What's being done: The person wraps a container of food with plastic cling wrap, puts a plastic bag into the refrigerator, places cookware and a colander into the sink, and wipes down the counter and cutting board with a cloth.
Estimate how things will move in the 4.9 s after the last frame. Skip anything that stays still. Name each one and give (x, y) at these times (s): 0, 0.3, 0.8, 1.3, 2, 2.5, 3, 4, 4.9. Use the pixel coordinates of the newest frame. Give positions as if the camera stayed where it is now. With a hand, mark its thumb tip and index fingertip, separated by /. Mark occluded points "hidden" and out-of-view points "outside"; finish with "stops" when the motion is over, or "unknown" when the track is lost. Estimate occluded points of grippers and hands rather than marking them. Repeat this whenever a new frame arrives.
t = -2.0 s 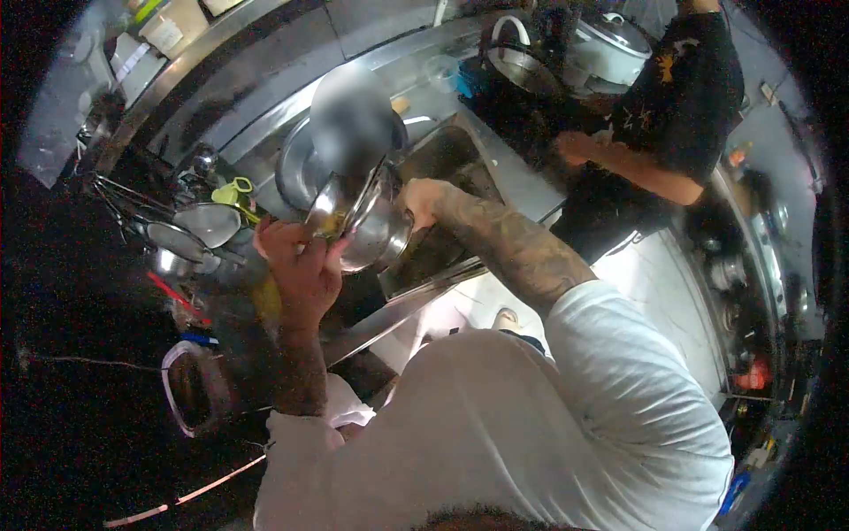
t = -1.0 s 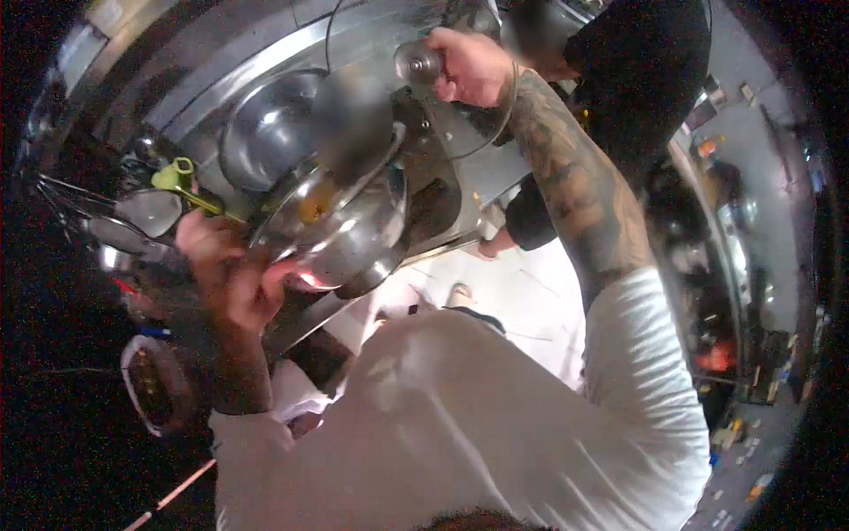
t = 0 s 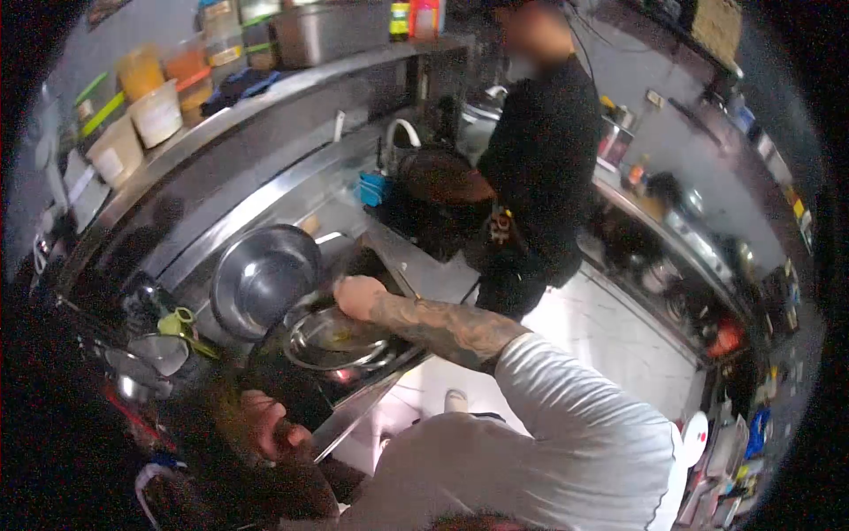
rectangular steel tray: hidden hidden hidden hidden hidden hidden hidden (778, 336) (782, 403)
left hand: (301, 433)/(283, 410) (418, 424)/(396, 393) (519, 395)/(517, 374) (595, 353)/(587, 344) (738, 330)/(739, 329) (709, 316)/(707, 318) (737, 329)/(735, 327) (781, 331)/(779, 324) (774, 378)/(775, 381)
right hand: (348, 307)/(347, 302) (417, 325)/(417, 303) (600, 435)/(600, 431) (700, 390)/(696, 388) (736, 383)/(735, 383) (769, 360)/(768, 360) (777, 347)/(776, 348) (781, 346)/(781, 344) (789, 407)/(788, 410)

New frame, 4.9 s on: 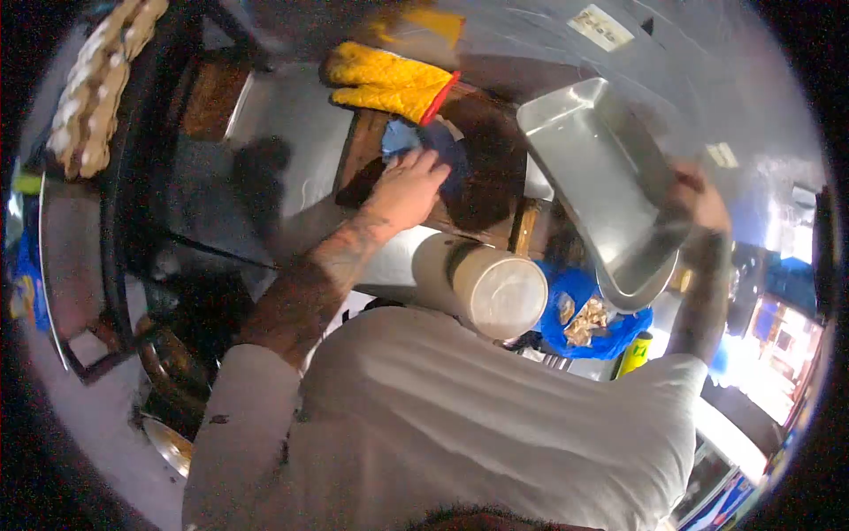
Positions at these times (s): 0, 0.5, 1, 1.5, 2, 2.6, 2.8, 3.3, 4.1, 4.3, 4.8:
rectangular steel tray: (604, 192) (468, 165) (285, 148) (298, 149) (249, 191) (221, 204) (219, 219) (230, 347) (329, 491) (343, 482) (366, 336)
blue cloth: (422, 146) (409, 158) (395, 172) (395, 172) (395, 172) (395, 172) (387, 156) (283, 146) (298, 228) (299, 263) (327, 333)
left hand: (439, 201)/(451, 178) (365, 216)/(365, 207) (219, 164)/(224, 167) (231, 123)/(237, 123) (180, 160)/(187, 158) (195, 227)/(201, 224) (183, 255)/(195, 246) (195, 413)/(197, 394) outside/(314, 525) (344, 520)/(333, 513) (356, 354)/(353, 341)
right hand: (672, 195)/(662, 167) (570, 161)/(555, 132) (340, 135)/(345, 119) (357, 140)/(355, 115) (296, 167)/(286, 153) (370, 140)/(369, 127) (426, 154)/(404, 138) (305, 146)/(305, 141) (314, 214)/(318, 205) (311, 244)/(320, 235) (350, 308)/(343, 299)

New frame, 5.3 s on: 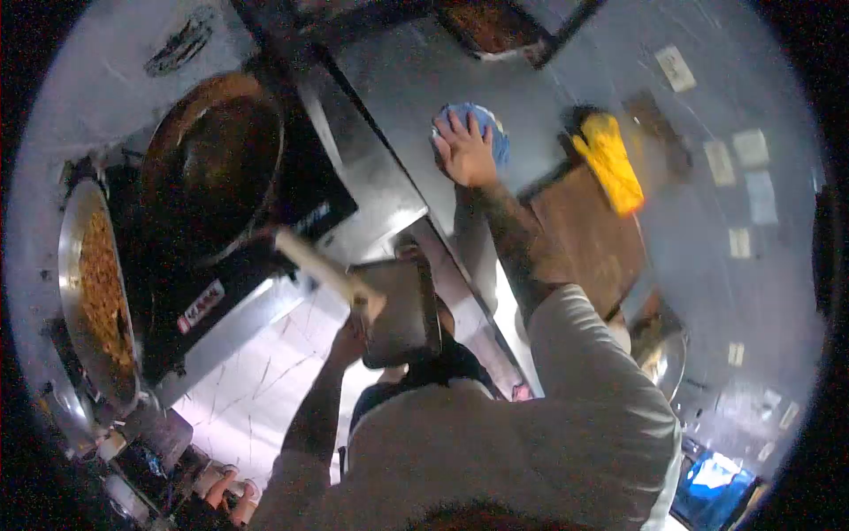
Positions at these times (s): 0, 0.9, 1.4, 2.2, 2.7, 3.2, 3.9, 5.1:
rectangular steel tray: (395, 312) (387, 311) (408, 311) (416, 284) (414, 287) (412, 303) (401, 332) (437, 300)
blue cloth: (470, 135) (393, 96) (414, 281) hidden hidden (355, 137) (486, 285) (612, 383)
translucent plastic tub: (598, 347) (598, 347) (598, 347) (598, 347) (598, 347) (598, 347) (598, 347) (581, 308)
left hand: (370, 330)/(368, 313) (359, 325)/(361, 314) (385, 327)/(384, 307) (383, 298)/(386, 295) (386, 299)/(385, 285) (385, 318)/(385, 306) (374, 351)/(377, 335) (403, 337)/(404, 322)
right hand: (440, 143)/(445, 119) (385, 120)/(370, 117) (436, 283)/(426, 276) (385, 42)/(396, 26) (315, 86)/(316, 79) (357, 166)/(347, 152) (482, 288)/(493, 259) (605, 332)/(608, 308)

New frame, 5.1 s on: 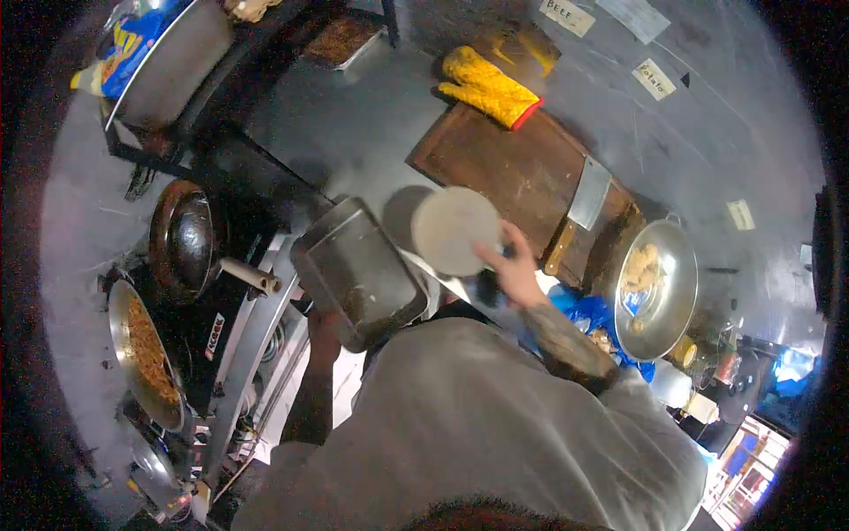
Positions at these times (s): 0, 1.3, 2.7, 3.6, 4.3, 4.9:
rectangular steel tray: (358, 273) (368, 257) (395, 301) (402, 302) (358, 318) (418, 273)
blue cloth: (491, 295) (432, 89) (473, 223) (496, 262) (432, 295) (520, 276)
translucent plastic tub: (455, 232) (339, 79) stops
left hand: (338, 309)/(339, 299) (345, 282)/(345, 279) (367, 306)/(373, 295) (374, 308)/(380, 297) (333, 334)/(334, 324) (377, 282)/(379, 264)
right hand: (480, 245)/(496, 222) (430, 107)/(437, 104) (475, 239)/(480, 224) (499, 271)/(502, 262) (446, 304)/(441, 292) (544, 278)/(564, 265)

